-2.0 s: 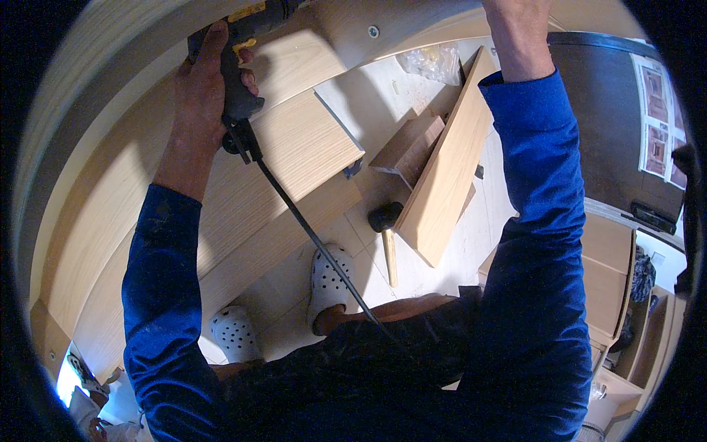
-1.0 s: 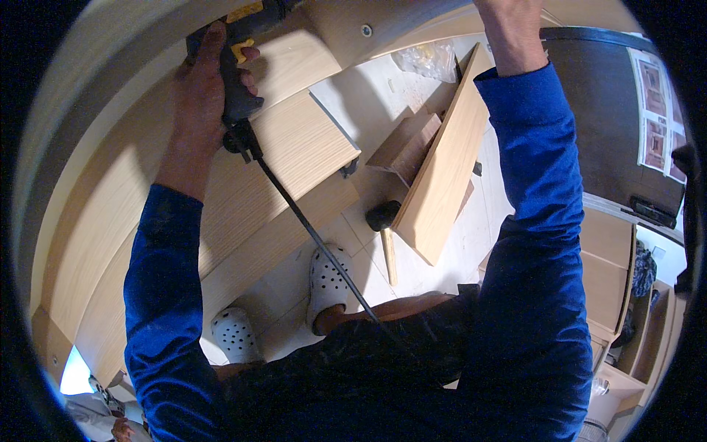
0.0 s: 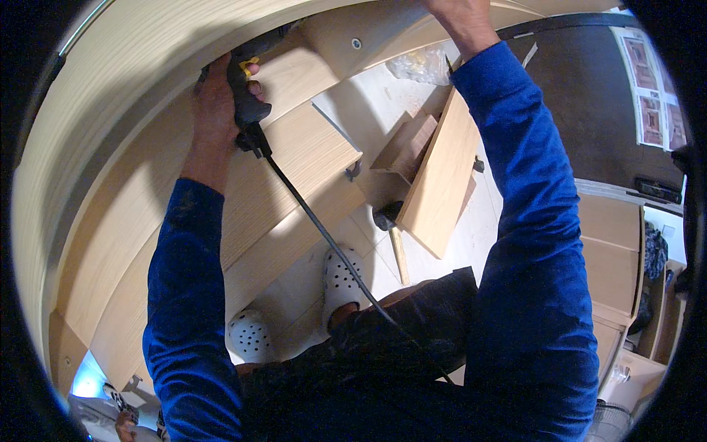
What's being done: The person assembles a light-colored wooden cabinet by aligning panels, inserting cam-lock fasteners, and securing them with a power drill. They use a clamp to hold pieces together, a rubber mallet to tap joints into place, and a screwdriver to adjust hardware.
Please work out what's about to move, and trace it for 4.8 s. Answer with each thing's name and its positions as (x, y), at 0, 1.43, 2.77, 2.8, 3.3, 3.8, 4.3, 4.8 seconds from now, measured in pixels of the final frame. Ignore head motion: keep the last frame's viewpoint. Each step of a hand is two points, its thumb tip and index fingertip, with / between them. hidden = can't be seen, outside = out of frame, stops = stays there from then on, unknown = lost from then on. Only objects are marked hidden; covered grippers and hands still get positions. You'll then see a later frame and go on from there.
grey and yellow corded power drill: (241, 72) (384, 165) (385, 227) (384, 227) (385, 222) (305, 151) (250, 93) (248, 89)
left hand: (225, 50)/(243, 53) (351, 163)/(399, 156) (301, 55)/(293, 46) (310, 55)/(302, 45) (324, 55)/(321, 51) (246, 79)/(264, 91) (245, 90)/(253, 88) (246, 86)/(251, 80)
right hand: outside (439, 122)/(408, 149) (389, 218)/(373, 181) (387, 220)/(375, 180) (392, 218)/(376, 186) (306, 114)/(299, 117) (261, 37)/(257, 55) (267, 27)/(253, 53)

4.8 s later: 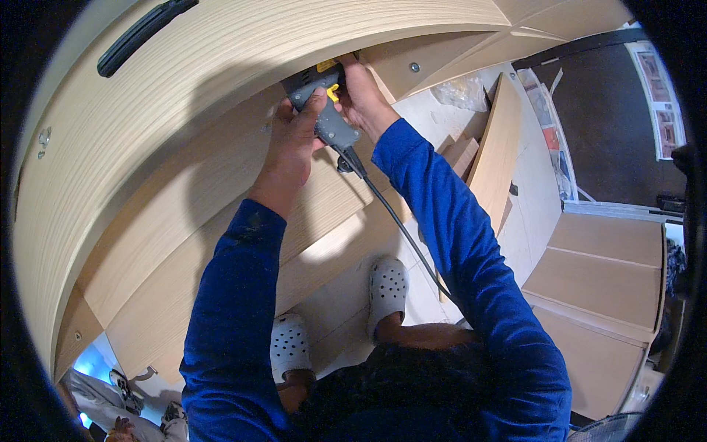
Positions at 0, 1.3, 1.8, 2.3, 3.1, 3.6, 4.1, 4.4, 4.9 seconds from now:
grey and yellow corded power drill: (319, 97) (321, 99) (324, 94) (322, 89) (324, 93) (324, 101) (318, 110) (314, 135) (427, 294)
left hand: (324, 92)/(323, 90) (319, 83)/(316, 83) (294, 61)/(312, 68) (302, 58)/(311, 68) (305, 61)/(316, 70) (308, 68)/(323, 76) (300, 71)/(323, 83) (286, 174)/(303, 184) (265, 332)/(269, 303)
right hand: (338, 44)/(322, 66) (336, 42)/(322, 59) (337, 41)/(323, 58) (329, 42)/(314, 58) (335, 40)/(319, 51) (338, 44)/(324, 51) (328, 51)/(315, 70) (321, 97)/(316, 107) (421, 308)/(425, 274)

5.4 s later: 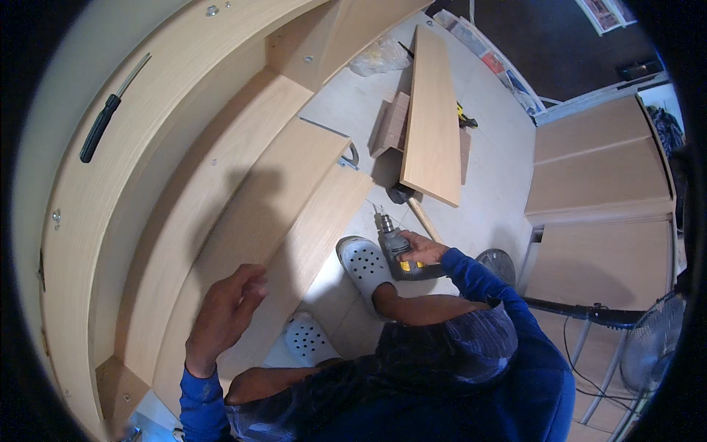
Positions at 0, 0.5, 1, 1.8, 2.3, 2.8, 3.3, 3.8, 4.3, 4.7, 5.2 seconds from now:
small silver metal fastener: (214, 161) (214, 161) (214, 161) (214, 161) (214, 161) (214, 161) (214, 161) (214, 162) (258, 166) (282, 119) hidden
left hand: (264, 291)/(263, 273) (268, 279)/(266, 264) (271, 297)/(268, 282) (267, 328)/(263, 311) (266, 327)/(261, 310) (262, 320)/(259, 304) (270, 295)/(266, 280) (245, 273)/(244, 265) (256, 165)/(256, 163) (275, 118)/(278, 117) (261, 78)/(263, 80)
right hand: (400, 260)/(396, 235) (407, 255)/(398, 232) (407, 254)/(400, 230) (226, 157)/(217, 151) (222, 156)/(225, 156) (222, 77)/(225, 69) (225, 7)/outside (219, 160)/(214, 152) (262, 167)/(259, 161) (306, 107)/(296, 98) (426, 208)/(415, 207)

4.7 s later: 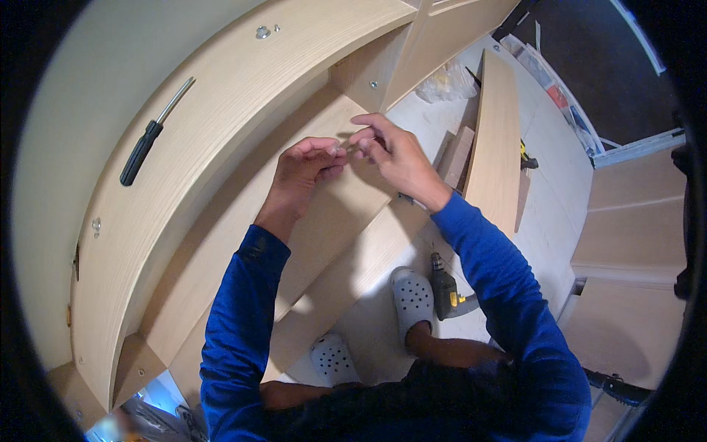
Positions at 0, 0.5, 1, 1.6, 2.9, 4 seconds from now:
black rubber mallet with wooden handle: (462, 245) (462, 245) (462, 245) (462, 245) (462, 247) (350, 135)
left hand: (334, 148)/(337, 146) (323, 100)/(324, 101) (327, 74)/(326, 72) (331, 72)/(330, 71) (325, 67)/(329, 67) (323, 70)/(320, 68)
right hand: (367, 142)/(358, 130) (474, 266)/(463, 262) (463, 311)/(453, 301) (466, 309)/(456, 298) (474, 272)/(479, 264) (388, 167)/(378, 139)

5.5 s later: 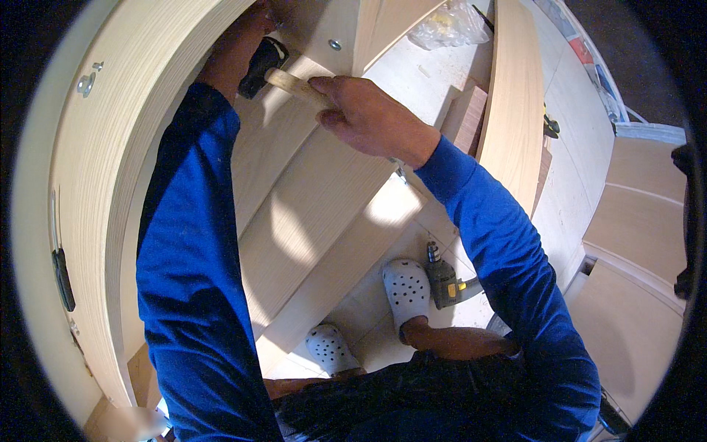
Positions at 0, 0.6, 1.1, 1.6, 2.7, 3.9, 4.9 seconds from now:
black rubber mallet with wooden handle: (283, 81) (280, 85) (284, 76) (287, 72) (279, 82) (276, 83) (278, 112)
left hand: (270, 11)/(264, 9) (265, 5)/(267, 5) (270, 13)/(272, 20) (267, 15)/(260, 14) (257, 21)/(257, 14) (242, 236)/(221, 240) (238, 224)/(222, 229)
right hand: (322, 115)/(314, 88) (317, 116)/(312, 93) (320, 114)/(314, 87) (323, 111)/(319, 85) (313, 122)/(309, 100) (300, 108)/(303, 89) (303, 144)/(299, 120)

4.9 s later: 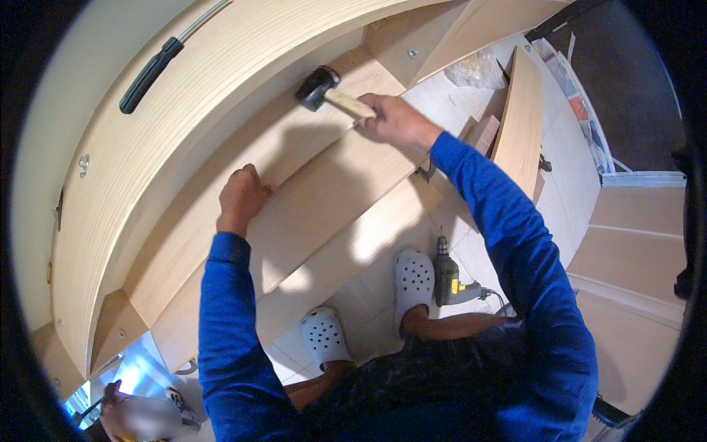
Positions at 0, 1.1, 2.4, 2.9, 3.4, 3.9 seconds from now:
black rubber mallet with wooden handle: (337, 97) (332, 113) (291, 101) (292, 99) (336, 115) (334, 115)
left hand: (273, 181)/(255, 181) (372, 27)/(362, 22) (368, 29)/(369, 38) (371, 24)/(371, 29) (370, 29)/(365, 31) (366, 22)/(368, 32)
right hand: (362, 121)/(360, 104) (361, 135)/(349, 105) stops

